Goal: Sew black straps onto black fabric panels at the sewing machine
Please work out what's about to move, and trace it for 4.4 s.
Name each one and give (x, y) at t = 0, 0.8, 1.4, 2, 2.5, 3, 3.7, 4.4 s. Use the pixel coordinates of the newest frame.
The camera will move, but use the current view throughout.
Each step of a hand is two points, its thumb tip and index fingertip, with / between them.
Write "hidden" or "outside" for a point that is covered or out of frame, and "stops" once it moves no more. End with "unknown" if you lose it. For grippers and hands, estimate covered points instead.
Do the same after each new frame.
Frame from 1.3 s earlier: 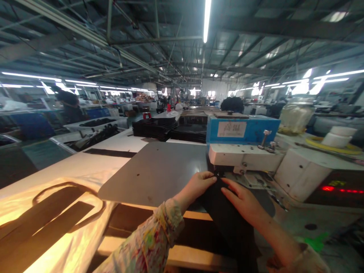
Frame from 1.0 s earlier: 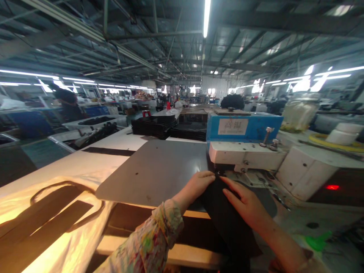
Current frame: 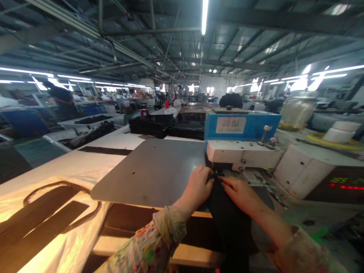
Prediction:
black fabric panel: (230, 221) (237, 219) (238, 218) (234, 212) (232, 209) (230, 206) (226, 200) (224, 193)
left hand: (213, 181)/(214, 179) (221, 191)/(216, 178) stops
right hand: (224, 184)/(215, 177) (221, 175)/(216, 171) stops

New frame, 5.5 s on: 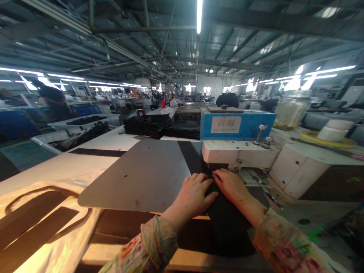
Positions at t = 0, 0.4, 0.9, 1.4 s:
black fabric panel: (212, 180) (207, 171) (198, 163) (192, 154)
left hand: (217, 194)/(215, 183) (217, 194)/(215, 183) (209, 186)/(211, 181) (201, 176)/(203, 176)

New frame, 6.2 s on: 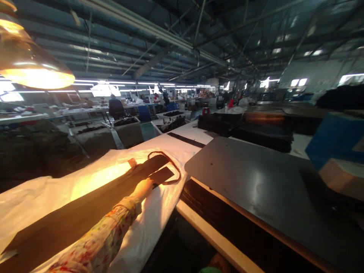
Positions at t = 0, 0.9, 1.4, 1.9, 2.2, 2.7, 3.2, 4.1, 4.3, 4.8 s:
black fabric panel: (94, 220) hidden hidden outside outside outside outside outside outside outside

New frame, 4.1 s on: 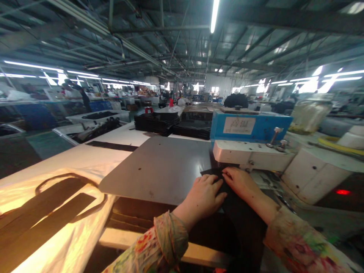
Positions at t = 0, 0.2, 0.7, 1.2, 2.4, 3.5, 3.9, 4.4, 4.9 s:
black fabric panel: (245, 220) (245, 219) (242, 216) (239, 211) (234, 202) (228, 194) (226, 189) (223, 183) (219, 175)

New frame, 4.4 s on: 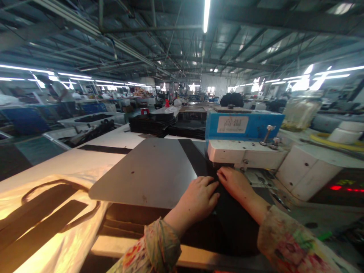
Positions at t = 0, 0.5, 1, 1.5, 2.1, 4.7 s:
black fabric panel: (218, 184) (214, 175) (203, 165) (198, 157) (193, 151) outside
left hand: (220, 195)/(221, 184) (219, 195)/(221, 184) (215, 192)/(219, 183) (209, 182)/(211, 180) (196, 176)/(198, 170) (169, 235)/(173, 234)
right hand: (220, 173)/(219, 176) (220, 173)/(219, 176) (219, 173)/(219, 176) (219, 173)/(219, 177) (221, 187)/(221, 193) unknown

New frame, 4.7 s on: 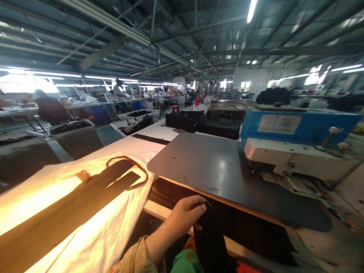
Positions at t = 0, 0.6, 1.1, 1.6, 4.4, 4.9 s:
black fabric panel: (209, 239) (210, 253) (219, 256) (227, 266) hidden hidden
black fabric panel: (65, 224) (65, 224) (65, 224) (65, 224) (37, 251) (138, 206)
left hand: (208, 207)/(210, 209) (213, 223)/(210, 239) (217, 236)/(223, 238) (221, 248)/(224, 253) (120, 194)/(117, 194) (138, 206)/(145, 190)

